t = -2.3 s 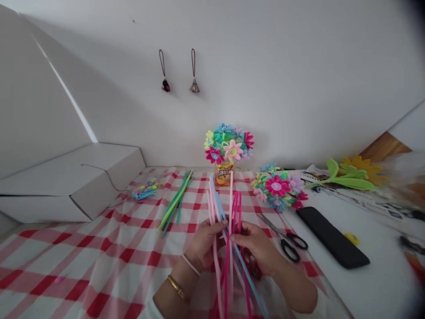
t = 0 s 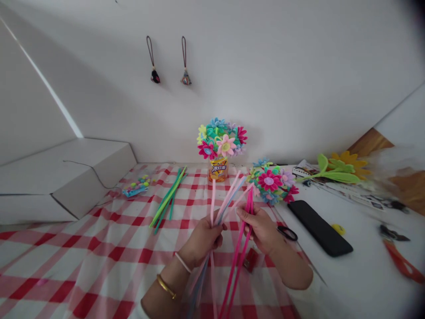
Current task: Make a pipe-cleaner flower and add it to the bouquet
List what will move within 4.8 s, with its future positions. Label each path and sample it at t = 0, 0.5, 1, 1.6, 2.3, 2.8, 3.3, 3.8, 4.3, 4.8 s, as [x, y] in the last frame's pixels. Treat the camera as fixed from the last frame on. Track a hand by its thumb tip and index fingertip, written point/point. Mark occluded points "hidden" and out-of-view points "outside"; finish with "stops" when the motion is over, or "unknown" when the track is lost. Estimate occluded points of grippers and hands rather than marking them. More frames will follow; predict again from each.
bunch of light pink pipe cleaners: [216, 222] [229, 213] [226, 216] [229, 235] [230, 235] [274, 234] [233, 234] [235, 231] [238, 223] [245, 219]
bunch of hot pink pipe cleaners: [239, 250] [225, 255] [233, 250] [242, 250] [232, 255] [292, 255] [236, 258] [233, 261] [224, 253] [232, 248]
bunch of blue and lilac pipe cleaners: [210, 239] [216, 211] [221, 206] [224, 241] [220, 240] [212, 243] [211, 239] [207, 253] [198, 251] [202, 253]
left hand: [226, 225]/[227, 226] [212, 230]/[220, 208] [229, 229]/[236, 216] [234, 223]/[234, 217] [232, 229]/[231, 224] [216, 219]/[213, 214] [216, 220]/[217, 216] [224, 235]/[225, 234] [217, 225]/[219, 223] [218, 222]/[219, 216]
right hand: [238, 209]/[238, 210] [233, 213]/[234, 213] [235, 211]/[238, 213] [236, 212]/[237, 214] [235, 216]/[234, 216] [264, 209]/[264, 219] [243, 204]/[246, 209] [256, 196]/[255, 203] [261, 195]/[259, 199] [263, 196]/[260, 200]

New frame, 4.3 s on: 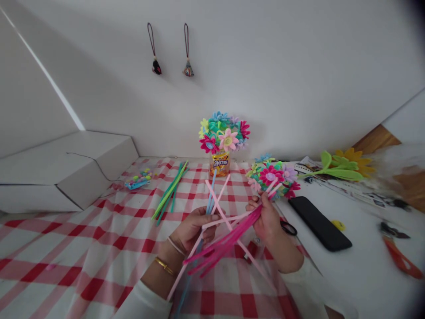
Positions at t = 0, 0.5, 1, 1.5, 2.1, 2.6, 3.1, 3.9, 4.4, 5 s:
bunch of light pink pipe cleaners: [239, 217] [245, 213] [268, 231] [249, 242] [240, 240] [211, 219] [213, 220] [206, 221] [217, 224] [217, 227]
bunch of hot pink pipe cleaners: [224, 245] [231, 241] [276, 257] [260, 261] [253, 259] [218, 251] [219, 250] [213, 243] [224, 239] [229, 238]
bunch of blue and lilac pipe cleaners: [199, 241] [203, 244] [199, 242] [193, 241] [176, 213] stops
small red lighter: [250, 252] [250, 252] [250, 252] hidden hidden [251, 251] [253, 208] hidden hidden hidden
left hand: [218, 217]/[220, 216] [219, 215]/[220, 210] [211, 203]/[209, 208] [207, 203]/[209, 203] [237, 221]/[238, 214] [221, 220]/[225, 215] [222, 226]/[225, 218] [218, 220]/[219, 214] [232, 231]/[238, 232] [233, 232]/[238, 232]
right hand: [263, 190]/[260, 194] [264, 191]/[261, 194] [257, 196]/[251, 200] [236, 206]/[233, 209] [238, 201]/[234, 205] [260, 261]/[249, 244] [248, 211]/[249, 212] [253, 224]/[251, 228] [223, 219]/[225, 227] [232, 217]/[233, 218]

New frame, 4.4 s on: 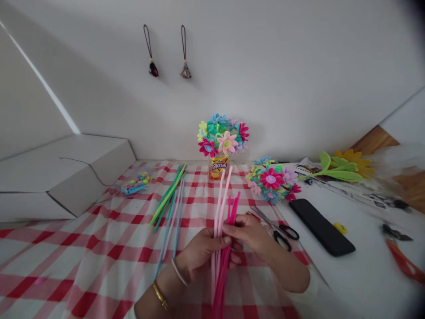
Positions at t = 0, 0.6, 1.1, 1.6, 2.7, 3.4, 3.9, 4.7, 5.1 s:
light pink pipe cleaner: hidden hidden hidden hidden [219, 243] [230, 248] [221, 242] [220, 249] [214, 247]
bunch of light pink pipe cleaners: [217, 232] [218, 236] [221, 254] [214, 267] stops
bunch of hot pink pipe cleaners: [225, 253] [227, 250] [230, 261] stops
hot pink pipe cleaner: hidden hidden [241, 252] [229, 257] [245, 266] stops
left hand: [233, 238]/[238, 239] [233, 240]/[238, 239] [212, 218]/[206, 210] [206, 235]/[207, 240] [207, 237]/[208, 241] [218, 229]/[220, 234] [225, 233]/[221, 237] [228, 245]/[223, 248] [221, 240]/[220, 245]
right hand: [223, 226]/[226, 234] [232, 223]/[233, 225] [233, 216]/[238, 223] [231, 222]/[229, 220] [230, 241]/[231, 243] [230, 233]/[229, 239] [229, 221]/[228, 225] [240, 214]/[243, 220] [286, 184]/[285, 191]

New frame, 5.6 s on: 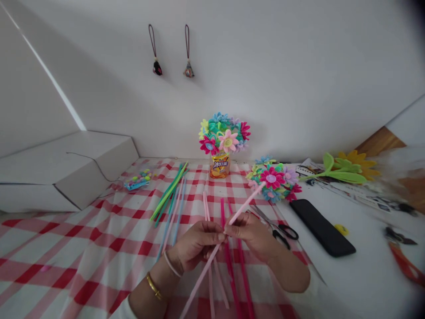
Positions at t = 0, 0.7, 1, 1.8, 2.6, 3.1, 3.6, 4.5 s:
light pink pipe cleaner: [219, 243] [211, 219] [206, 214] [205, 212] [196, 206] [215, 217] [226, 241] [231, 233]
left hand: [226, 236]/[225, 238] [215, 218]/[214, 223] [209, 212]/[207, 217] [207, 210]/[206, 215] [196, 205]/[195, 204] [212, 213]/[211, 215] [228, 237]/[222, 243] [225, 251]/[220, 253]
right hand: [225, 229]/[226, 230] [264, 194]/[267, 194] [260, 195]/[263, 195] [258, 196]/[261, 196] [251, 199]/[250, 204] [234, 214]/[234, 216] [235, 213]/[238, 216] [234, 216]/[235, 220]

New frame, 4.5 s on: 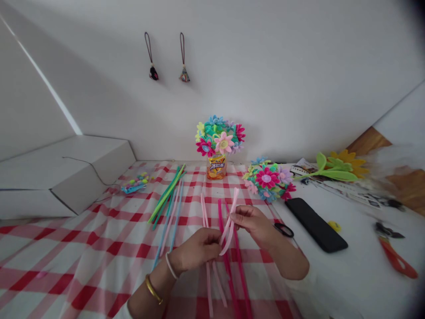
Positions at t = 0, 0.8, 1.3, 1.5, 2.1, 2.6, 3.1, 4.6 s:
light pink pipe cleaner: [228, 232] [234, 210] [229, 211] [225, 210] [211, 210] [205, 221] [205, 228] [201, 268]
left hand: [222, 250]/[217, 252] [223, 225]/[221, 233] [214, 219]/[211, 208] [211, 215]/[210, 207] [193, 204]/[190, 201] [189, 203]/[187, 204] [189, 204]/[188, 203] [221, 225]/[221, 230]
right hand: [230, 216]/[231, 220] [239, 203]/[241, 207] [233, 209]/[234, 210] [234, 208]/[234, 209] [229, 216]/[230, 219] [219, 234]/[225, 237] [217, 246]/[222, 249] [221, 227]/[217, 226]

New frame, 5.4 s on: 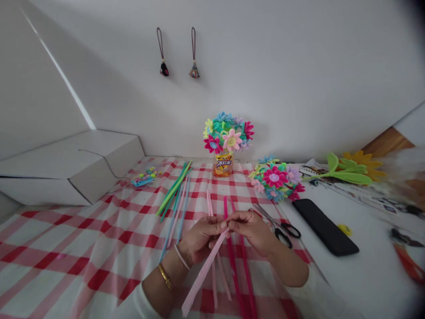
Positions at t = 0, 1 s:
light pink pipe cleaner: [207, 266] [210, 243]
left hand: [230, 223]/[229, 229] [215, 211]/[214, 211]
right hand: [228, 224]/[225, 224] [276, 178]/[284, 172]

